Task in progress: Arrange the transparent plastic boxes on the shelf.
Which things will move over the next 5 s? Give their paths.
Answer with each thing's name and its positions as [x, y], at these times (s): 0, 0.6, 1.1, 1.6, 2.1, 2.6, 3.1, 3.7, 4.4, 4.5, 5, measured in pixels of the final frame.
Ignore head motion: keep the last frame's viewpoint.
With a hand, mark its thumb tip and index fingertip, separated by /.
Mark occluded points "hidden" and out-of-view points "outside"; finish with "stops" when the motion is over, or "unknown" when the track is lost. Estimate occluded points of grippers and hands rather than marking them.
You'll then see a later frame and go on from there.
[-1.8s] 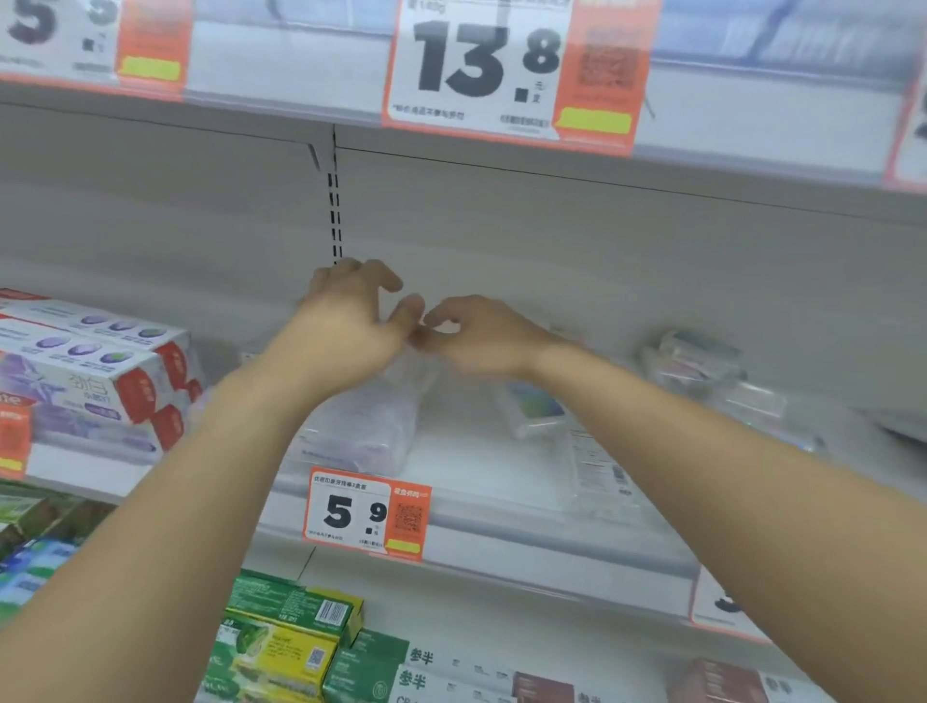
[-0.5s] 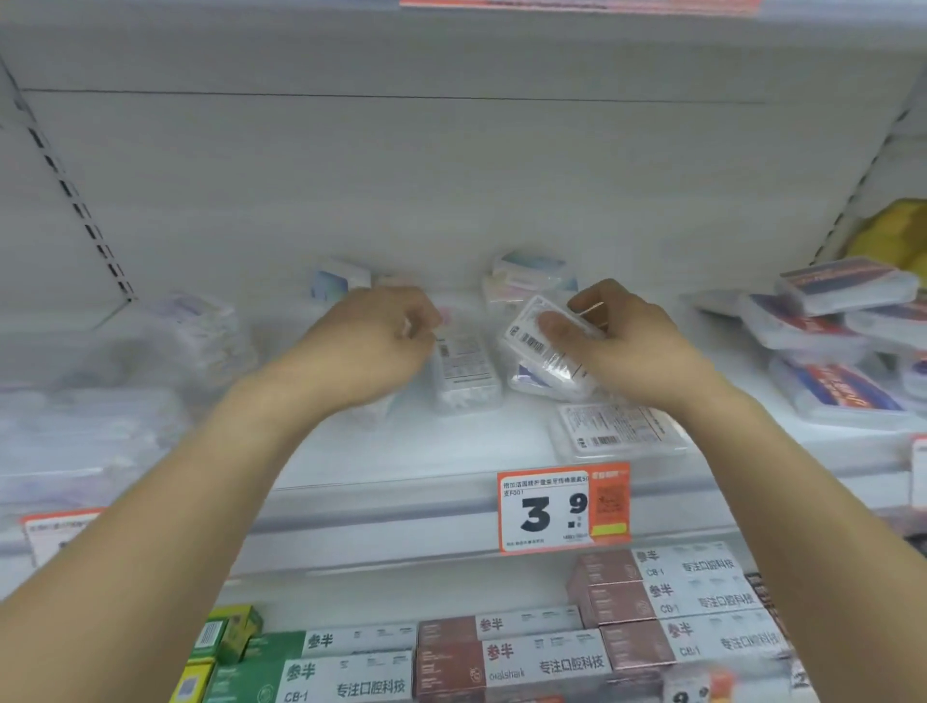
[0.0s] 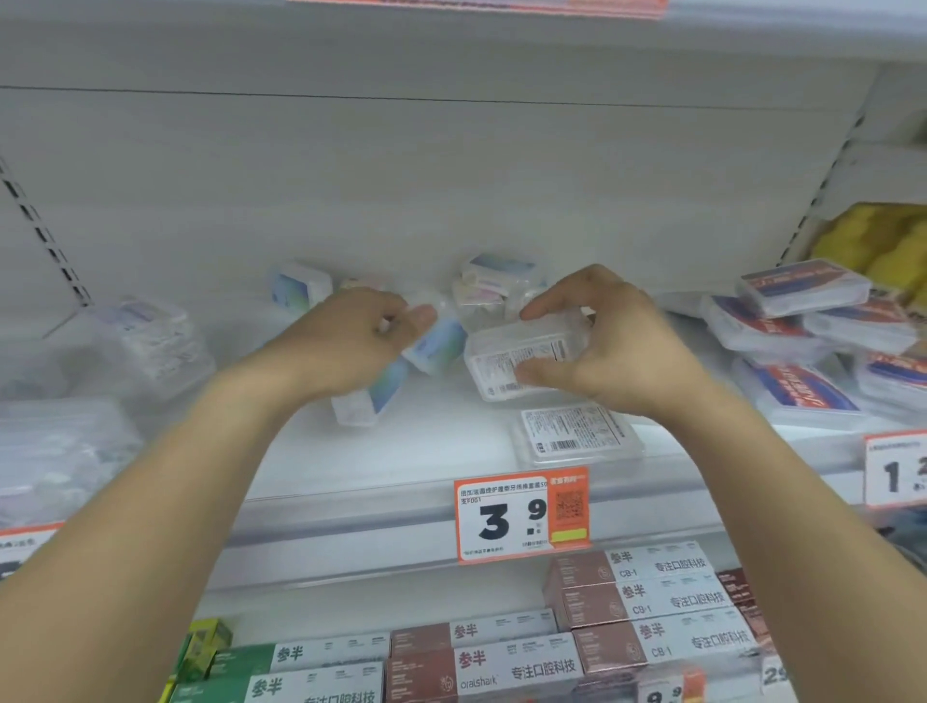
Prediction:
clear box with blue-green label: [524, 357] [543, 384] [543, 384] [543, 384] [543, 384] [543, 384] hidden hidden hidden hidden hidden
clear box with blue-green label: [435, 338] [466, 389] stops
clear box with purple label: [58, 464] [58, 464] [58, 464] [58, 464] [23, 464] outside [33, 433] [13, 496] [33, 453] [77, 439] [98, 447]
left hand: [434, 309]/[410, 339] [337, 318]/[310, 305] [364, 250]/[304, 228] [400, 294]/[407, 297] [95, 333]/[115, 343] outside outside outside outside outside outside
right hand: [520, 368]/[521, 317] [569, 315]/[600, 278] [543, 236]/[557, 230] [533, 260]/[551, 275] [193, 395]/[207, 381] outside/[34, 400] [49, 366]/[125, 384] outside outside/[9, 342] [37, 484]/[53, 377] [58, 476]/[78, 384]

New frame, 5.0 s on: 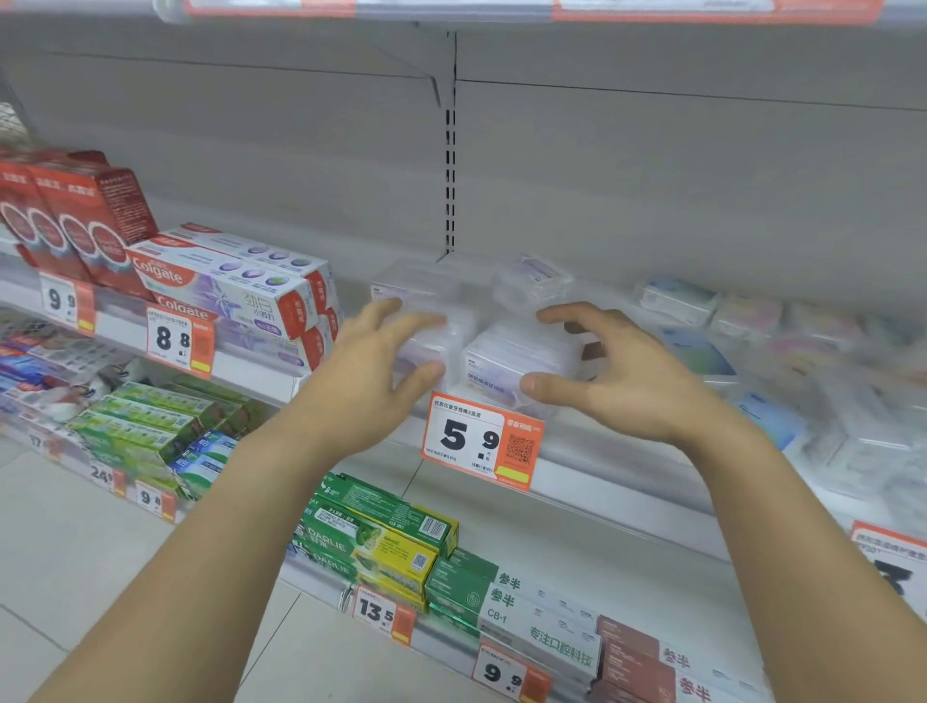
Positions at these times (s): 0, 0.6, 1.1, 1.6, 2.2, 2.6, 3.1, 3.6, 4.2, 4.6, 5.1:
clear box with purple label: [432, 342] [440, 359] [442, 352] [442, 352] [442, 352] [442, 352] [442, 352] [442, 352] [439, 352] stops
clear box with purple label: [519, 365] [532, 382] [539, 377] [539, 377] [539, 377] [539, 377] [539, 377] [539, 377] [541, 378] [535, 378] [531, 378]
clear box with purple label: [413, 290] [413, 290] [438, 275] [423, 217] [449, 237] [469, 233] [470, 248] [467, 260] [479, 303] [482, 306] [474, 304]
clear box with purple label: [532, 284] [532, 284] [533, 279] [547, 307] [539, 287] [574, 309] [552, 313] [552, 313] [560, 315] [556, 315] [549, 311]
left hand: [441, 360]/[447, 300] [466, 407]/[475, 335] [453, 282]/[423, 251] [435, 182]/[389, 162] [446, 185]/[399, 200] [472, 177]/[460, 198] [477, 188]/[442, 195] [461, 234]/[438, 230] [475, 291]/[471, 269] [471, 288]/[470, 265] [462, 289]/[461, 270]
right hand: [523, 378]/[531, 316] [538, 385]/[540, 311] [526, 296]/[554, 250] [553, 328]/[560, 289] [531, 312]/[557, 256] [544, 299]/[562, 269] [545, 292]/[556, 265] [479, 285]/[486, 235] [542, 314]/[573, 283] [531, 332]/[560, 301] [524, 331]/[545, 293]

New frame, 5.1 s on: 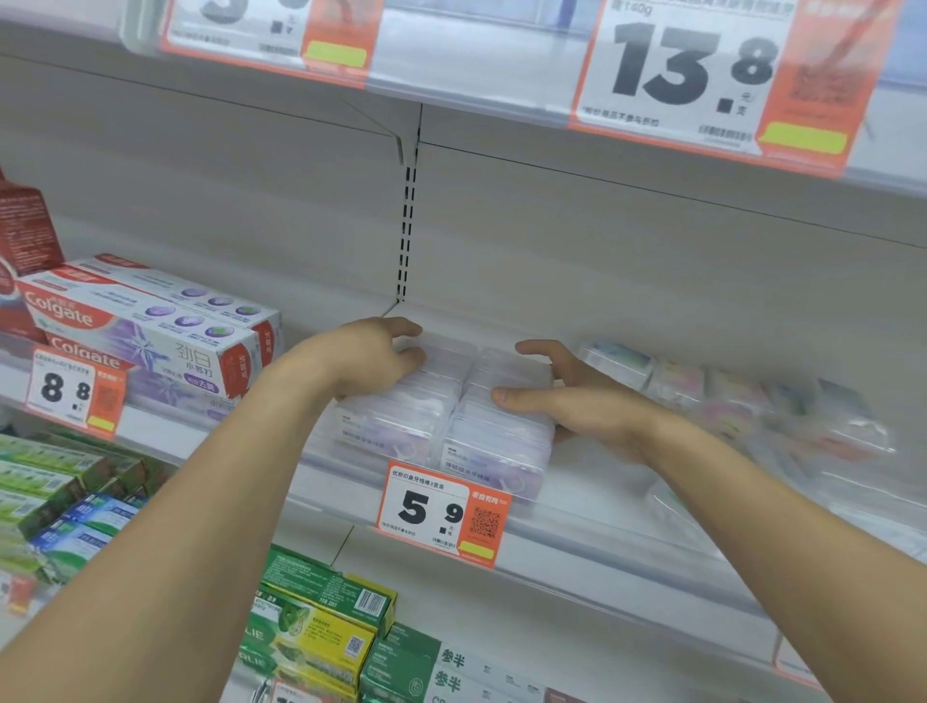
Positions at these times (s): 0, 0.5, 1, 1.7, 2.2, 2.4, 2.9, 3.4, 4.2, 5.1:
clear box with blue-green label: hidden hidden hidden hidden hidden hidden hidden [807, 491] [901, 497] [893, 504]
clear box with blue-green label: hidden hidden hidden hidden hidden hidden hidden [758, 474] [774, 425] [736, 443]
clear box with pink-yellow label: hidden hidden hidden hidden hidden hidden hidden hidden outside [890, 552]
clear box with purple label: [435, 362] [434, 359] [432, 357] [435, 360] [436, 359] [437, 361] [415, 371] [415, 371] hidden hidden
clear box with purple label: [511, 374] [513, 374] [511, 372] [511, 373] [510, 374] [509, 376] [518, 384] [527, 392] hidden hidden
left hand: [425, 348]/[421, 326] [424, 349]/[378, 378] [423, 350]/[367, 374] [426, 340]/[398, 328] [430, 344]/[404, 330] [430, 343]/[405, 329] [706, 363]/[700, 365] [759, 518]/[715, 439] [801, 412]/[744, 409] [761, 435]/[714, 419]
right hand: [490, 395]/[506, 355] [510, 407]/[526, 425] [503, 404]/[528, 426] [513, 377]/[514, 356] [511, 378]/[517, 358] [510, 375]/[517, 355] [744, 439]/[760, 435] [770, 529]/[792, 420] outside outside/[926, 505]

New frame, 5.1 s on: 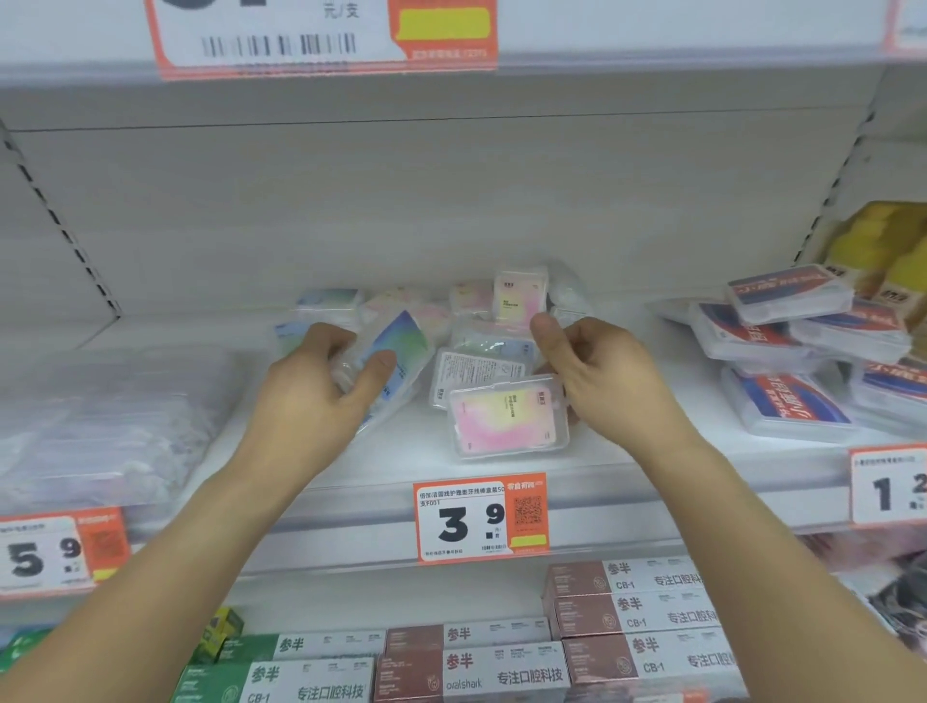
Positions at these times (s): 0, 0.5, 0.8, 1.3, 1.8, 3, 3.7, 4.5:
clear box with blue-green label: [478, 375] [478, 375] [478, 375] [478, 375] [478, 375] [478, 375] [397, 273] [350, 262]
clear box with blue-green label: [385, 362] [371, 350] [357, 346] [457, 325] [561, 410] [536, 429] stops
clear box with pink-yellow label: [507, 417] [525, 403] [474, 420] [431, 442] [465, 432] [450, 433] stops
clear box with blue-green label: [492, 342] [492, 342] [492, 342] [492, 342] [492, 342] [492, 342] [589, 281] [571, 262]
left hand: [384, 349]/[358, 346] [341, 305]/[351, 333] [303, 304]/[336, 332] [461, 330]/[397, 249] [503, 418]/[485, 398] [452, 336]/[457, 335] [376, 259]/[379, 250] [330, 229]/[386, 261]
right hand: [532, 320]/[549, 360] [517, 388]/[522, 338] [451, 407]/[470, 396] [462, 366]/[476, 269] [551, 422]/[561, 375] [523, 344]/[536, 337] [639, 260]/[626, 269] [592, 236]/[621, 219]

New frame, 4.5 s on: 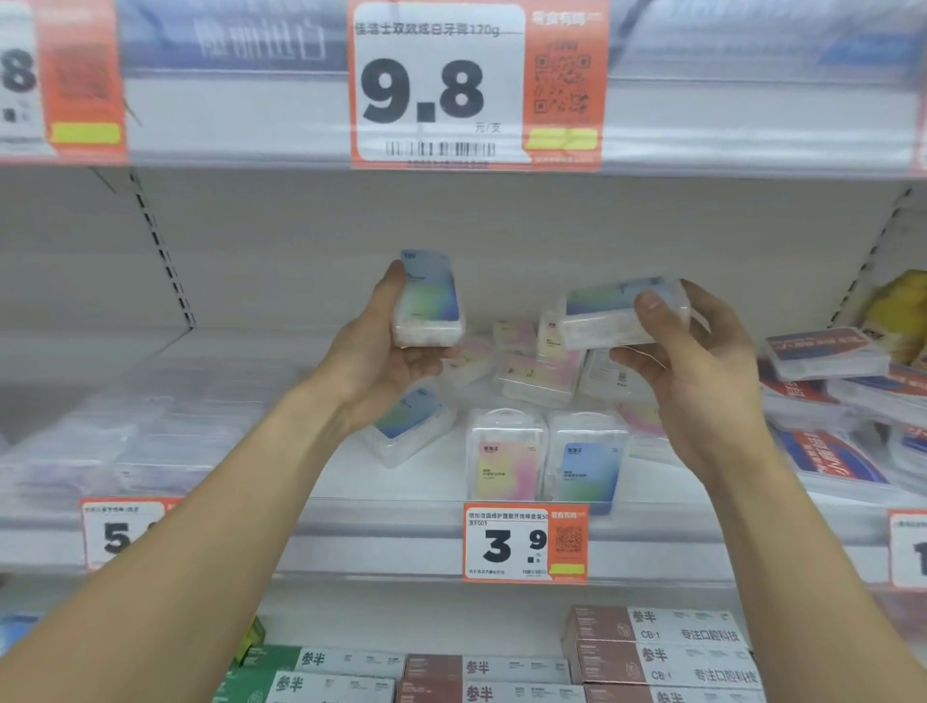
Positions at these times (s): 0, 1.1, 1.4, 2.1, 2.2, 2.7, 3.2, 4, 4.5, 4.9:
clear box with blue-green label: [427, 299] [540, 334] [570, 368] [579, 407] [581, 408] [574, 402] stops
clear box with blue-green label: [623, 312] [656, 457] [662, 459] [660, 462] stops
clear box with pink-yellow label: [536, 377] [536, 377] [536, 377] [536, 377] [536, 377] [536, 377] [536, 377] [459, 421] [424, 424] [417, 456]
clear box with pink-yellow label: [555, 336] [555, 336] [555, 336] [555, 336] [555, 336] [555, 336] [559, 334] [498, 363] [469, 354] [481, 384]
left hand: [410, 268]/[451, 298] [550, 312]/[533, 302] [581, 357]/[564, 347] [604, 410]/[568, 398] [601, 402]/[563, 385] [533, 473]/[541, 405] [473, 362]/[468, 345] [449, 396]/[434, 399] [432, 421]/[430, 366] [442, 436]/[431, 446]
right hand: [646, 291]/[668, 276] [672, 430]/[642, 403] [684, 431]/[647, 423] [637, 431]/[616, 424] [644, 421]/[624, 411] [587, 391]/[598, 371] [556, 355]/[557, 302] [484, 391]/[482, 368] [461, 352]/[467, 327] [474, 397]/[468, 391]

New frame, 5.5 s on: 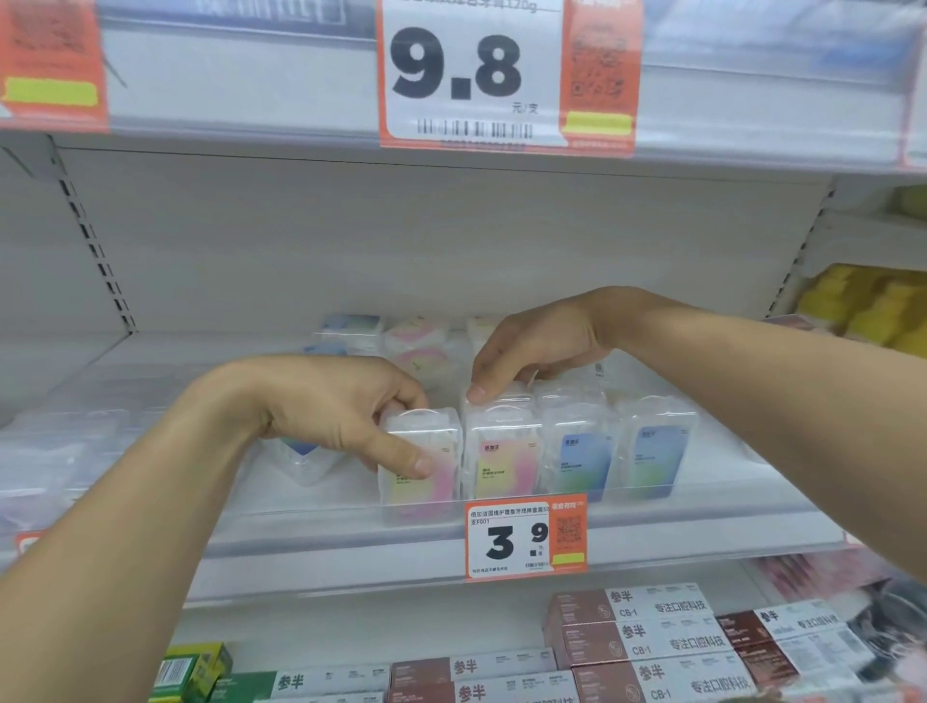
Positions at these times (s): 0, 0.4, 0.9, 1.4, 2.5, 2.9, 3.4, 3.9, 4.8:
clear box with blue-green label: [304, 454] [304, 454] [304, 454] [327, 438] [412, 306] [401, 295] [427, 302] [452, 308] [412, 404]
clear box with pink-yellow label: hidden hidden hidden [622, 400] [523, 263] [505, 265] [439, 268] [405, 244] [355, 351]
left hand: [434, 471]/[421, 455] [482, 326]/[470, 349] [505, 333]/[498, 343] [374, 422]/[361, 384] [406, 234]/[382, 238] [436, 252]/[396, 221] [399, 159]/[468, 210] [386, 166]/[402, 182] [386, 316]/[366, 289]
right hand: [472, 399]/[481, 409] [480, 318]/[497, 362] [589, 301]/[593, 327] [565, 393]/[562, 352] [519, 266]/[528, 253] [498, 271]/[517, 241] [432, 265]/[456, 258] [483, 264]/[482, 238] [410, 341]/[418, 326]

